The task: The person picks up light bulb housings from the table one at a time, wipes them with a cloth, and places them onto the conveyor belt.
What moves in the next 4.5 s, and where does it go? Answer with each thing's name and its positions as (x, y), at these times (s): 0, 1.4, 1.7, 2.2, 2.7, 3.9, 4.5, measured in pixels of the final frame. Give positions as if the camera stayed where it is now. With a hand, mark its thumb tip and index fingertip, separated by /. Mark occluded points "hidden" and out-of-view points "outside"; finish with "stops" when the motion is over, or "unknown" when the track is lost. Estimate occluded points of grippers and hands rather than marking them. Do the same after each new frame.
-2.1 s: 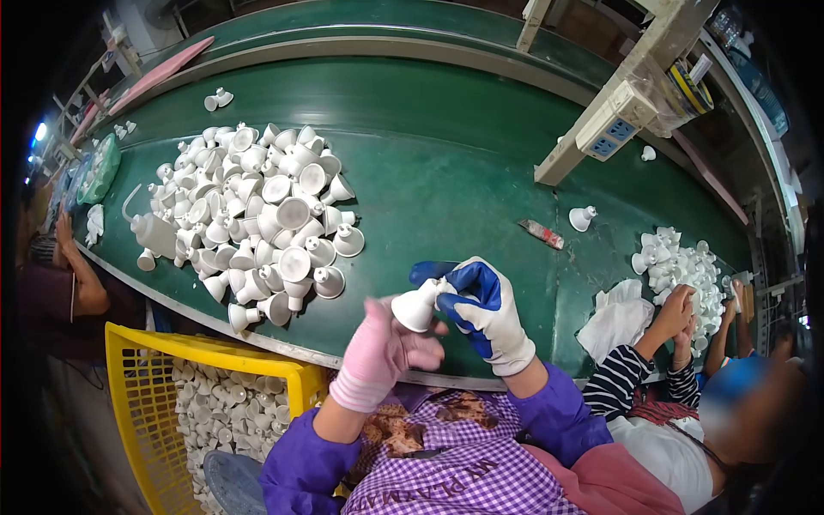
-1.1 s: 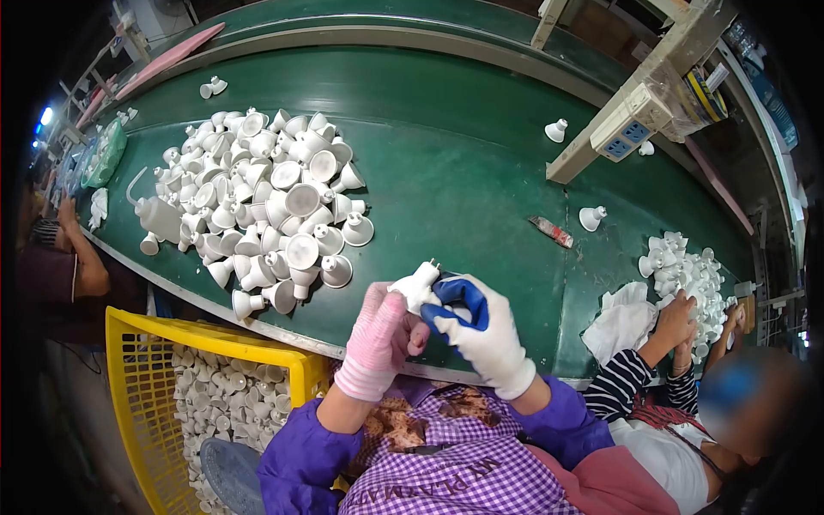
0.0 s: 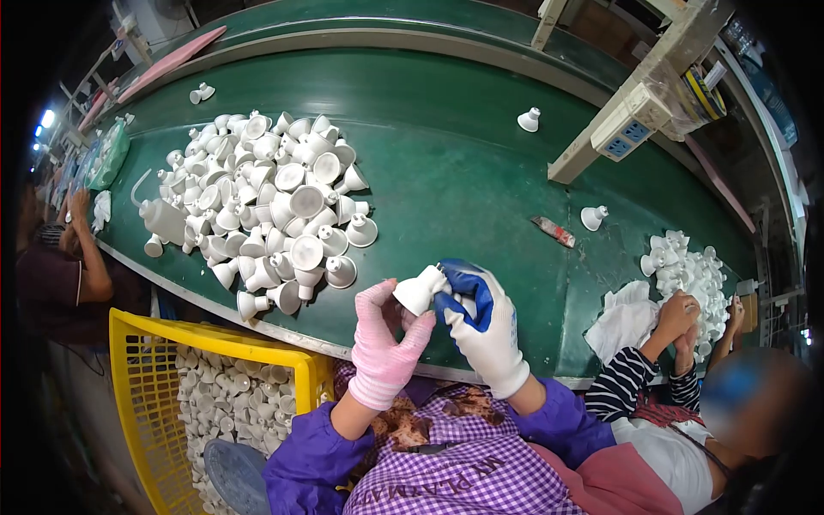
white bulb housing: (418, 291) (405, 276) (385, 269) (393, 272) (392, 274) (394, 277) (399, 288)
small cloth-wrapped wiping stick: (456, 297) (433, 288) (431, 279) (417, 287) hidden (438, 273) (425, 280)
left hand: (427, 319)/(394, 285) (384, 281)/(390, 271) (358, 277)/(385, 270) (371, 279)/(385, 266) (399, 302)/(388, 276) (363, 281)/(390, 274) (381, 291)/(392, 279)
right hand: (444, 298)/(451, 276) (423, 295)/(427, 285) (435, 279)/(432, 267) (413, 304)/(418, 275) (409, 306)/(411, 276) (436, 287)/(444, 264) (422, 306)/(412, 272)

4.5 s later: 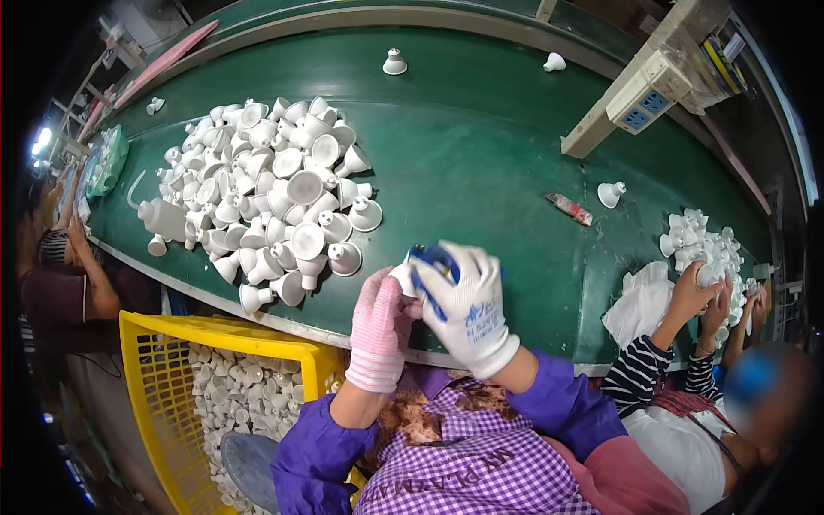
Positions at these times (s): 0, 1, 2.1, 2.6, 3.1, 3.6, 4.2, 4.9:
white bulb housing: (406, 274) (407, 263) (421, 273) (429, 281) (420, 278) (414, 274) (421, 278) (416, 192)
small cloth-wrapped wiping stick: (431, 267) (471, 249) (466, 276) (469, 278) (463, 272) (463, 261) (482, 240) (501, 218)
left hand: (386, 279)/(398, 265) (361, 274)/(406, 261) (432, 307)/(406, 265) (406, 291)/(434, 276) (415, 296)/(414, 274) (365, 282)/(421, 279) (431, 307)/(389, 273) (443, 202)/(402, 165)
right hand: (430, 294)/(417, 258) (462, 261)/(473, 236) (449, 282)/(459, 270) (452, 280)/(471, 274) (449, 277)/(456, 272) (455, 277)/(459, 252) (450, 299)/(440, 262) (517, 204)/(488, 211)

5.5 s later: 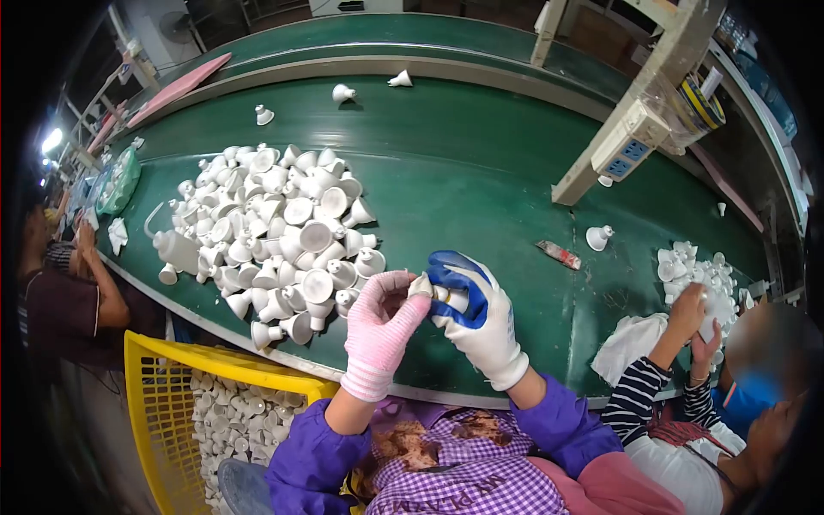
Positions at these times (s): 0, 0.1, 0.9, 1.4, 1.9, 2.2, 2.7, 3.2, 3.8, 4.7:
small cloth-wrapped wiping stick: (434, 291) (416, 301) (293, 319) (191, 217) (174, 206) (176, 202) (203, 201) (385, 259) (411, 291) (402, 344)
white bulb housing: (265, 335) (265, 335) (265, 335) (265, 335) (265, 335) (265, 335) (265, 335) (265, 335) (253, 353) (399, 369)
left hand: (419, 295)/(413, 280) (405, 300)/(398, 283) (249, 308)/(259, 305) (188, 253)/(149, 258) (191, 250)/(166, 250) (191, 250)/(167, 251) (190, 257)/(156, 260) (243, 349)/(228, 313) (267, 374)/(246, 339) (395, 396)/(380, 346)
right hand: (434, 309)/(441, 270) (418, 319)/(423, 274) (296, 303)/(284, 312) (194, 217)/(194, 221) (173, 203)/(176, 206) (177, 198)/(177, 203) (200, 196)/(204, 195) (384, 251)/(378, 246) (422, 291)/(411, 278) (404, 353)/(403, 343)

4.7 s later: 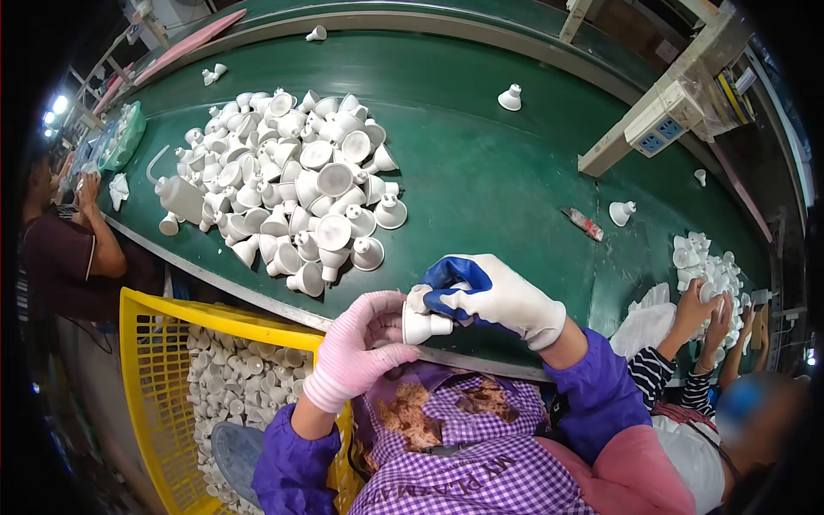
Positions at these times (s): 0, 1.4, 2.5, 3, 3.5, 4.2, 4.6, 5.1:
small cloth-wrapped wiping stick: (429, 296) (449, 299) (438, 289) (438, 277) (440, 283) (451, 297) (444, 291) (473, 255)
white bulb housing: (422, 324) (398, 294) (402, 294) (407, 290) (403, 295) (410, 317) (397, 304) (419, 284)
left hand: (416, 355)/(402, 298) (376, 302)/(392, 283) (361, 293)/(414, 279) (376, 295)/(402, 286) (417, 315)/(384, 281) (370, 307)/(422, 300) (422, 331)/(384, 290) (430, 308)/(397, 273)
right hand: (432, 306)/(428, 295) (451, 282)/(438, 292) (440, 281)/(433, 269) (429, 287)/(434, 270) (432, 288)/(436, 270) (444, 308)/(451, 280) (441, 298)/(444, 279) (476, 253)/(475, 240)

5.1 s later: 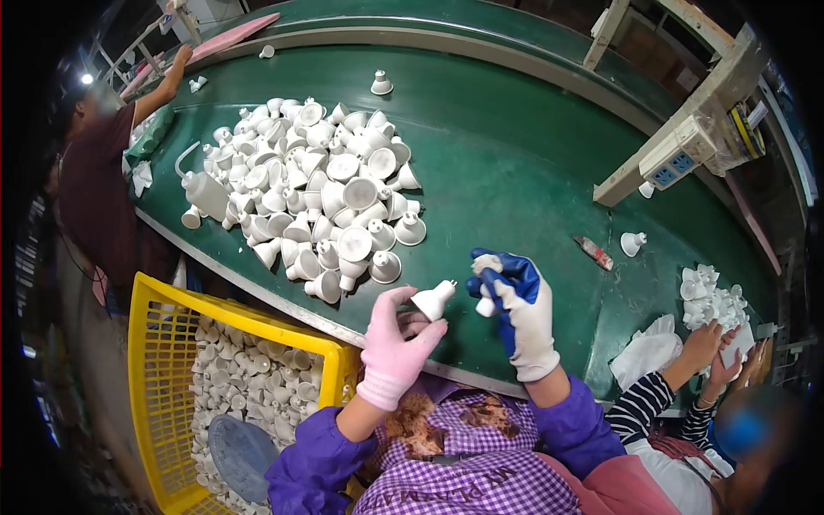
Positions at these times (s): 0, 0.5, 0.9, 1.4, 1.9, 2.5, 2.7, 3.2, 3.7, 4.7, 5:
small cloth-wrapped wiping stick: (487, 277) (507, 273) (462, 295) (456, 300) (467, 291) (442, 310) (444, 305) (426, 301) (442, 299) (453, 308) (457, 311)
white bulb housing: (434, 300) (425, 67) stops
white bulb housing: (385, 265) (385, 265) (402, 267) (402, 304) (400, 308) (405, 307) (406, 308) (410, 321) (422, 317) (424, 306) (425, 303)
left hand: (442, 324)/(412, 288) (387, 231)/(376, 213) (410, 273)/(390, 253) (384, 297)/(395, 286) (391, 320)/(400, 294) (372, 318)/(402, 288) (377, 319)/(405, 291) (429, 336)/(402, 294) (438, 334)/(410, 292) (401, 318)/(401, 294) (413, 320)/(404, 294)
right hand: (489, 275)/(489, 262) (513, 266)/(503, 258) (471, 303)/(472, 275) (460, 311)/(465, 284) (464, 298)/(463, 282) (438, 327)/(440, 300) (442, 316)/(443, 292) (423, 313)/(429, 294) (439, 305)/(444, 294) (433, 317)/(437, 304) (440, 324)/(445, 308)

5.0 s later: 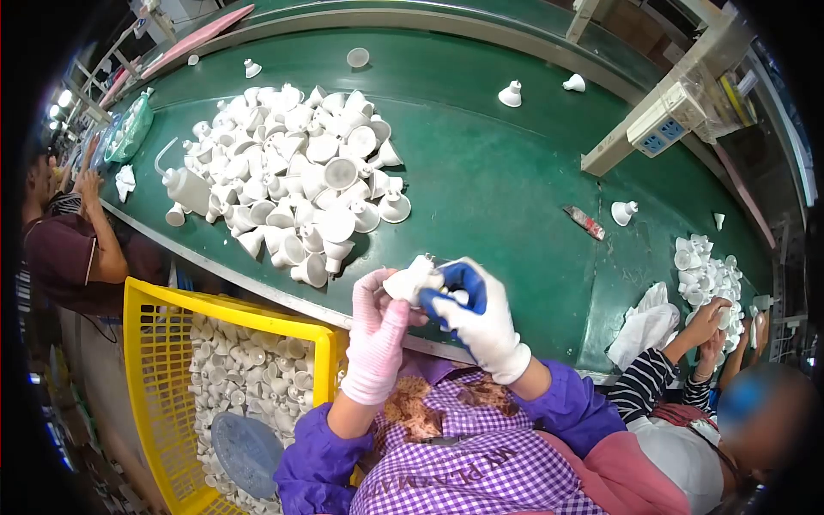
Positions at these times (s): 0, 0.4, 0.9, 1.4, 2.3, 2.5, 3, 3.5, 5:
small cloth-wrapped wiping stick: (444, 286) (451, 284) (448, 287) (429, 300) (449, 287) (450, 284) (450, 283) (473, 197) (429, 282)
white bulb housing: (411, 279) (422, 289) (418, 301) (410, 283) (416, 292) (420, 292) (421, 292) (477, 80) (477, 80)
white bulb housing: (310, 269) (310, 269) (310, 269) (310, 269) (310, 269) (310, 269) (310, 269) (315, 273) (398, 299)
left hand: (399, 297)/(390, 272) (426, 317)/(403, 281) (376, 287)/(426, 291) (377, 284)/(406, 282) (421, 323)/(391, 285) (427, 321)/(398, 284) (424, 312)/(401, 279) (329, 289)/(304, 247) (358, 293)/(411, 289)
right hand: (428, 301)/(432, 284) (450, 285)/(452, 277) (443, 305)/(446, 282) (422, 313)/(426, 295) (443, 298)/(446, 281) (446, 289)/(446, 279) (449, 293)/(448, 275) (478, 194)/(475, 186) (431, 289)/(426, 273)

